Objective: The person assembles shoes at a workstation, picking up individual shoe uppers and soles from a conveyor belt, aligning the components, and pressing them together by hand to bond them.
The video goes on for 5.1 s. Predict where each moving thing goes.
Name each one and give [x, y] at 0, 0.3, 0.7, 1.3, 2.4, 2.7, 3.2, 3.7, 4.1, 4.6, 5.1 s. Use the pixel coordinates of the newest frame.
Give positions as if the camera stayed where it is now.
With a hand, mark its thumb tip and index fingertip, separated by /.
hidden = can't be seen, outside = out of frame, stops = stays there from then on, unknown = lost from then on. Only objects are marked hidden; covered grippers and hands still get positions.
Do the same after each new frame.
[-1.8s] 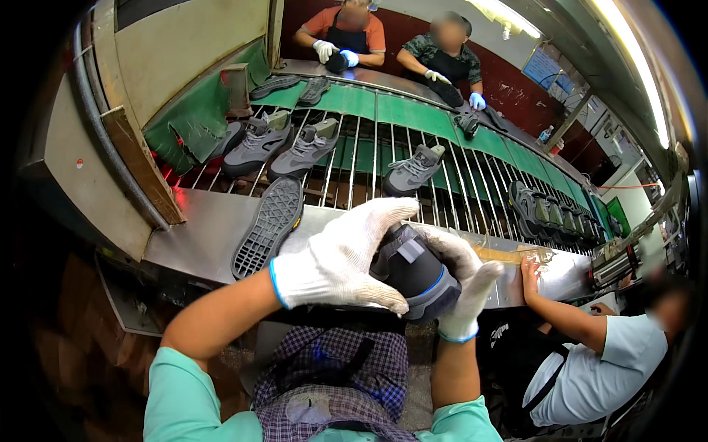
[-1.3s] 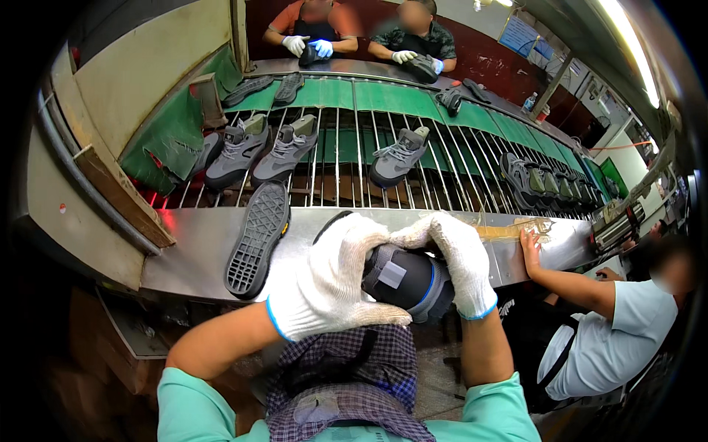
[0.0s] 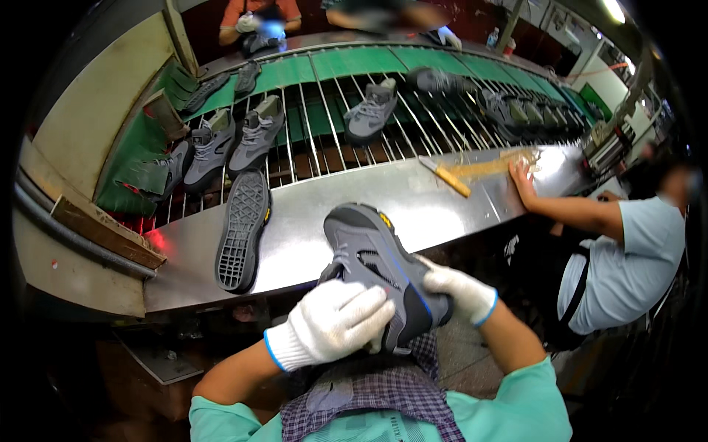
gray and black hiking shoe: [382, 276] [432, 199] [430, 123] [430, 123] [430, 123] [430, 123] hidden hidden hidden hidden hidden
gray laced shoe upper: [371, 112] [371, 112] [371, 112] [382, 114] [395, 334] [384, 305] [394, 297] [424, 310] [394, 336] [379, 331] [377, 327]
gray rubber shoe sole: [243, 230] [243, 230] [243, 230] [243, 230] [243, 230] [242, 250] [250, 248] [362, 297] [362, 300] [346, 308] [341, 309]
left hand: [367, 332]/[387, 307] [314, 282]/[285, 242] [216, 257]/[210, 253] [213, 270]/[214, 267] [262, 297]/[243, 282] [230, 224]/[215, 208] [239, 181]/[245, 187] [353, 281]/[332, 239] [380, 333]/[370, 268] [371, 333]/[355, 269] [367, 333]/[354, 274]
right hand: [423, 274]/[395, 264] [484, 187]/[443, 187] [357, 195]/[361, 170] [382, 125]/[376, 131] [398, 296]/[406, 243] [433, 267]/[434, 240] [417, 276]/[389, 280] [432, 275]/[399, 282] [422, 301]/[387, 308] [407, 300]/[375, 312] [402, 302]/[375, 314]

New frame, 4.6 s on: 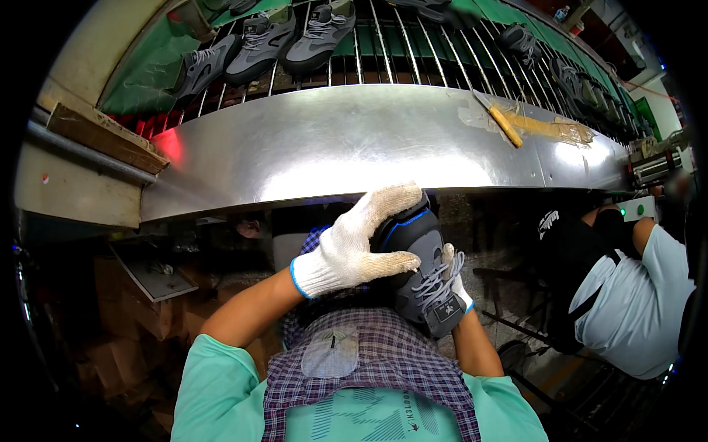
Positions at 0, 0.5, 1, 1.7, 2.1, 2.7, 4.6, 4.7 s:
gray laced shoe upper: [424, 271] [423, 265] [424, 276] [412, 259] [370, 283] [372, 304] [321, 236] [322, 235]
gray rubber shoe sole: [387, 235] [378, 236] [372, 241] [407, 167] [403, 183] [397, 218] [374, 229] [380, 232]
left hand: [413, 271]/[409, 189] [409, 271]/[408, 195] [399, 281]/[407, 205] [432, 220]/[443, 127] [399, 235]/[395, 165] [371, 226]/[400, 181] [317, 151]/[346, 171] [319, 150]/[347, 169]
right hand: [445, 241]/[405, 247] [438, 242]/[405, 249] [433, 254]/[408, 252] [438, 244]/[426, 230] [433, 195]/[418, 160] [423, 261]/[428, 182] [372, 205]/[372, 183] [370, 195]/[371, 181]

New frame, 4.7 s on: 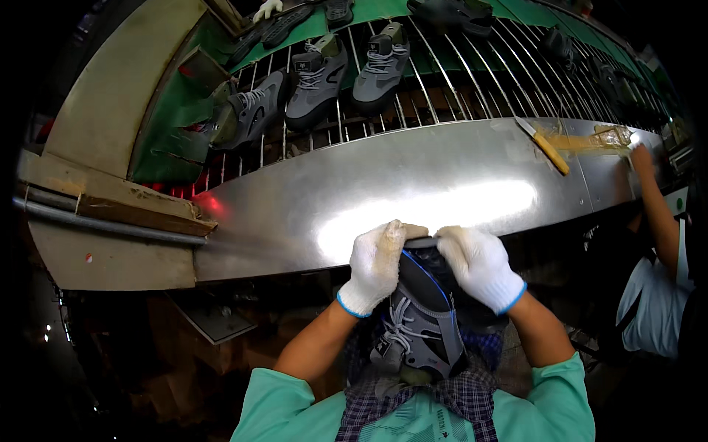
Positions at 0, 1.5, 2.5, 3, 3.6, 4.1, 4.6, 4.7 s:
gray laced shoe upper: [420, 317] [415, 333] [404, 317] [471, 345] [458, 336] [447, 360] [467, 346] [455, 339]
gray rubber shoe sole: [448, 276] [457, 312] [442, 291] [461, 296] [443, 294] [445, 311] [460, 303] [451, 293]
left hand: [396, 220]/[418, 228] [447, 249]/[428, 254] [359, 210]/[387, 212] [436, 220]/[465, 219] [412, 324]/[414, 290] [405, 367]/[430, 322] [392, 371]/[386, 311] [404, 376]/[390, 309]
right hand: [441, 250]/[440, 235] [445, 344]/[468, 296] [453, 347]/[455, 304] [480, 290]/[500, 215] [526, 218]/[507, 231] [529, 232]/[510, 248] [584, 227]/[557, 252] [589, 215]/[565, 247]

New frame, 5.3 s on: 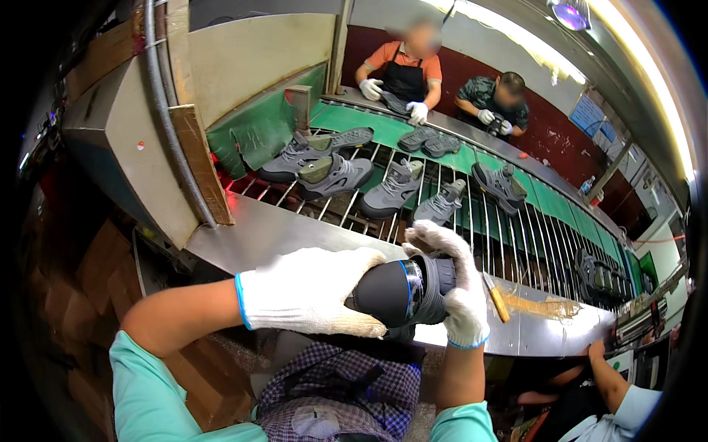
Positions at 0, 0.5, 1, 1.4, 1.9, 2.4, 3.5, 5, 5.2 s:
gray laced shoe upper: [382, 294] [385, 267] [401, 267] [417, 262] [437, 287] [441, 329] [391, 366] [361, 299] [359, 298]
gray rubber shoe sole: [436, 290] [441, 264] [440, 263] [446, 257] [475, 273] [470, 309] [421, 359] [394, 303] [389, 309]
left hand: [383, 336]/[375, 266] [386, 300]/[362, 247] [405, 297]/[373, 245] [423, 295]/[380, 250] [427, 337]/[424, 264] [414, 390]/[454, 352] [366, 416]/[383, 413] [364, 365]/[383, 360] [355, 366]/[371, 363]
right hand: [453, 293]/[433, 234] [467, 256]/[452, 226] [447, 250]/[429, 224] [442, 233]/[431, 230] [499, 281]/[486, 253] [491, 333]/[492, 317] [428, 395]/[433, 380] [399, 336]/[410, 333] [403, 311]/[403, 306]

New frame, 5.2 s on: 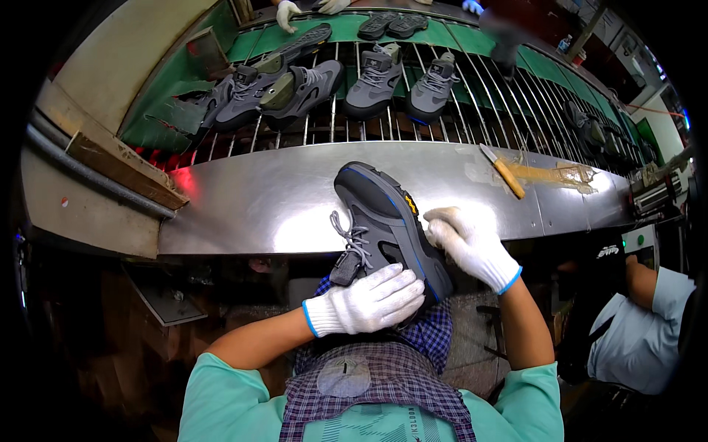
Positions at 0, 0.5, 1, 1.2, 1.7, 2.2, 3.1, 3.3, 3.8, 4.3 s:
gray laced shoe upper: [378, 235] [382, 222] [384, 206] [380, 211] [375, 216] [370, 215] [390, 215] [489, 139] [538, 110] [538, 110]
gray rubber shoe sole: [418, 234] [428, 226] [425, 239] [435, 205] [429, 212] [419, 218] [433, 246] [501, 190] [542, 124] [542, 124]
left hand: [401, 307]/[417, 299] [344, 257]/[329, 201] [366, 263]/[360, 155] [357, 265]/[378, 187] [361, 267]/[389, 210] [366, 271]/[388, 224] [294, 254]/[271, 203] [257, 227]/[239, 205] [256, 209]/[242, 190] [291, 62]/[279, 75]
right hand: [432, 226]/[428, 218] [446, 209]/[384, 226] [435, 189]/[379, 202] [429, 245]/[405, 223] [425, 262]/[417, 245] [415, 255]/[418, 258] [440, 225]/[404, 222] [525, 149]/[487, 144] [325, 157]/[334, 158] [304, 166]/[310, 170]

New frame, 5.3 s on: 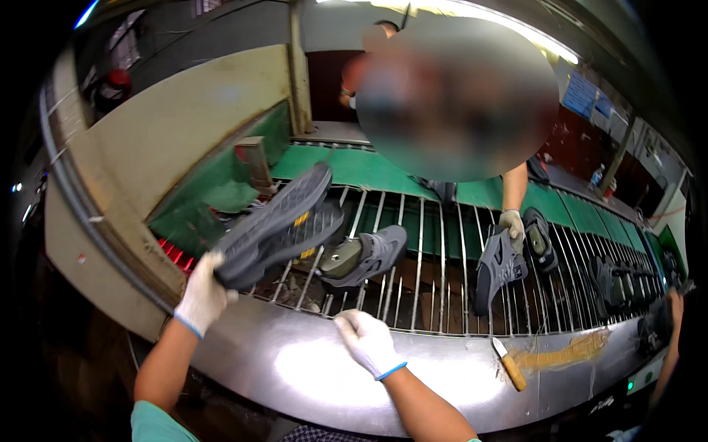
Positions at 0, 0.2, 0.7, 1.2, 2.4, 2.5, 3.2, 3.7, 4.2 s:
gray rubber shoe sole: [274, 219] [234, 322] [218, 315] [179, 302] [292, 366] [287, 365] [290, 362] [295, 349] [292, 397]
gray rubber shoe sole: [288, 243] [248, 332] [237, 322] [217, 325] stops
gray laced shoe upper: [363, 257] [363, 257] [363, 257] [363, 257] [378, 263] [376, 262] [416, 420] outside outside
left hand: [219, 255]/[233, 250] [206, 346]/[195, 330] [241, 353]/[214, 315] [205, 337]/[202, 305] [281, 374]/[275, 356] [279, 375]/[273, 357] [286, 360]/[276, 340] [306, 294]/[285, 271] [289, 334]/[308, 320]
right hand: [337, 319]/[340, 317] [344, 313]/[348, 311] [382, 351]/[384, 346] [383, 384]/[386, 378] [387, 225]/[386, 231] [400, 222]/[390, 232] [454, 406]/[443, 427] outside [420, 440]/[404, 431]

